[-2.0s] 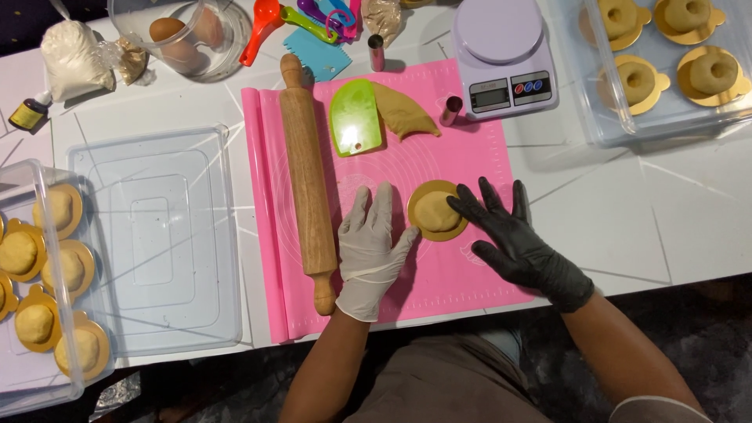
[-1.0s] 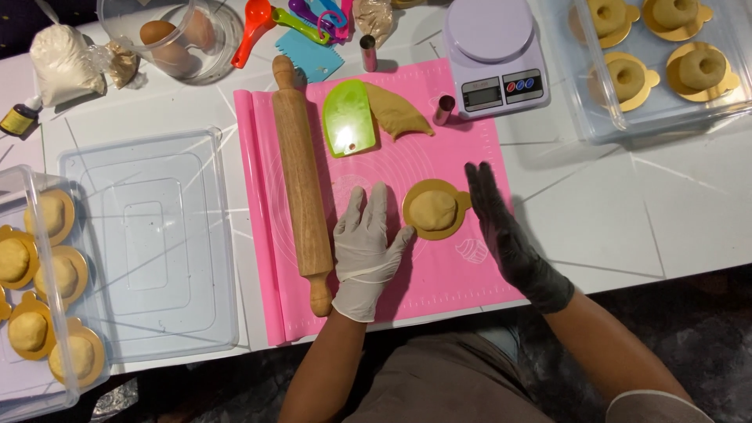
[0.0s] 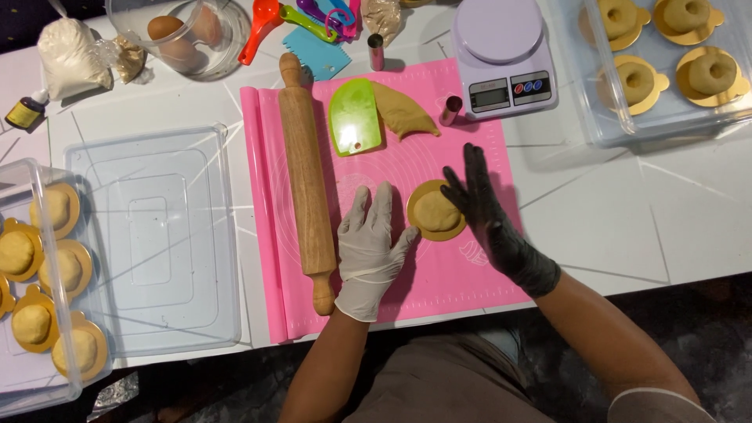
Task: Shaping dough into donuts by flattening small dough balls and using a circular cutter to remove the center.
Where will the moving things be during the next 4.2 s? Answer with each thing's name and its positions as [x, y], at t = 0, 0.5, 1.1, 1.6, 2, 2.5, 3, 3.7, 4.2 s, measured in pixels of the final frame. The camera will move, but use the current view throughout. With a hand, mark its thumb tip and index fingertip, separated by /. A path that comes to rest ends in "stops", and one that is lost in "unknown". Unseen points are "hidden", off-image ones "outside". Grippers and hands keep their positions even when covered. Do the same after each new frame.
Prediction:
right hand: [497, 230]/[476, 151] [483, 233]/[453, 158] [539, 202]/[492, 130] [517, 217]/[490, 142] [493, 209]/[472, 145] [481, 220]/[466, 147] [476, 214]/[458, 148] [514, 183]/[471, 131] [448, 123]/[446, 91]

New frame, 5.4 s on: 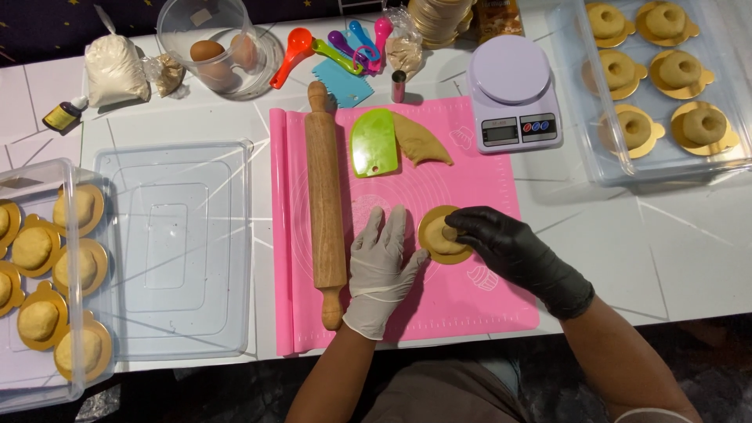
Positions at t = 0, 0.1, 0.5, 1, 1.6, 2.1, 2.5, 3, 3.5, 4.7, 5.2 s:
right hand: [454, 239]/[446, 222] [454, 239]/[447, 223] [454, 240]/[446, 224] [455, 240]/[444, 225] [456, 241]/[445, 229] [465, 239]/[451, 232] [461, 236]/[453, 237] [456, 241]/[453, 242] [449, 246]/[447, 231] [467, 238]/[444, 229] [463, 242]/[456, 236]

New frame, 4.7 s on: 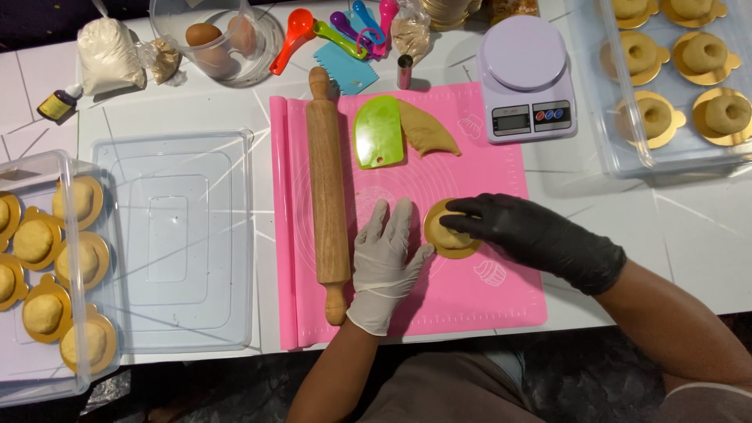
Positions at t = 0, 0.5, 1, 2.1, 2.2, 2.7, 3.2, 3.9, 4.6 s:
small metal tube cutter: hidden [454, 226] hidden [454, 227] [454, 227] [453, 228] [455, 228] [478, 208] [461, 168]
left hand: [431, 245]/[407, 202] [432, 245]/[407, 203] [431, 246]/[407, 202] [431, 247]/[407, 202] [432, 248]/[407, 202] [437, 252]/[408, 202] [459, 257]/[411, 197] [456, 259]/[427, 204] [422, 208]/[414, 172]
right hand: [476, 232]/[453, 223] [471, 235]/[464, 230] [474, 231]/[458, 226] [471, 234]/[467, 230] [468, 237]/[465, 228] [467, 232]/[463, 228] [460, 238]/[454, 224] [478, 208]/[470, 190] [475, 148]/[476, 144]

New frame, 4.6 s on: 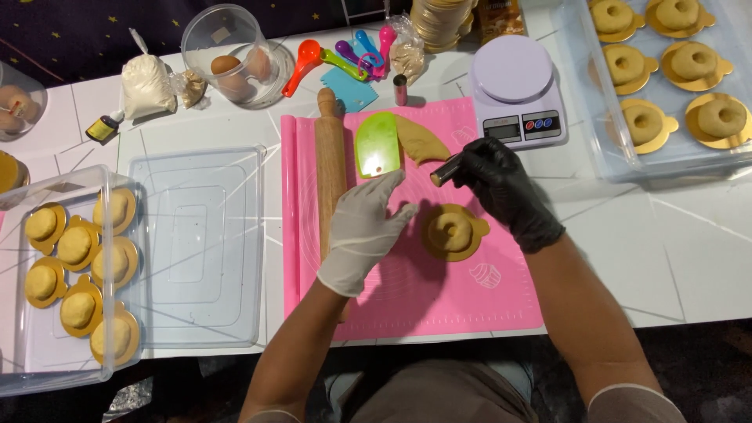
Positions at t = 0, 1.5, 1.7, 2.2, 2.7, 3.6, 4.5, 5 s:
small metal tube cutter: [447, 172] [457, 128] stops
small dough plug: [436, 179] [375, 180] stops
left hand: [414, 211]/[406, 178] [365, 172]/[366, 158] [360, 182]/[371, 162] [365, 187]/[370, 166] [368, 180]/[368, 162] [359, 169]/[360, 166] [415, 260]/[408, 229] [418, 261]/[411, 225]
right hand: [461, 154]/[462, 150] [450, 135]/[454, 112] [448, 137]/[451, 109] [486, 167]/[481, 160] [479, 178]/[474, 173] [476, 175]/[469, 169] [475, 240]/[470, 211] [458, 257]/[460, 209]

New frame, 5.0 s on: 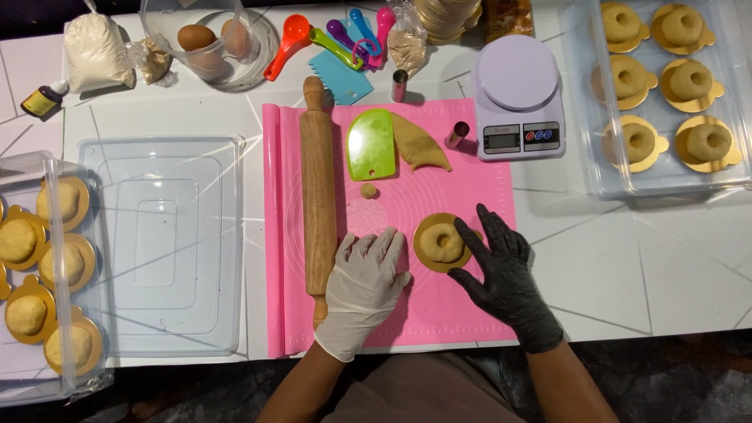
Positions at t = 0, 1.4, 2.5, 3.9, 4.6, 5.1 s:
left hand: [408, 269]/[403, 233] [426, 269]/[419, 229] [446, 279]/[436, 232] [446, 285]/[435, 238] [440, 276]/[413, 226] [446, 275]/[414, 225]
right hand: [451, 270]/[457, 223] [506, 263]/[500, 190] [498, 268]/[490, 191] [497, 284]/[492, 208] [485, 244]/[485, 229] [480, 243]/[484, 231]

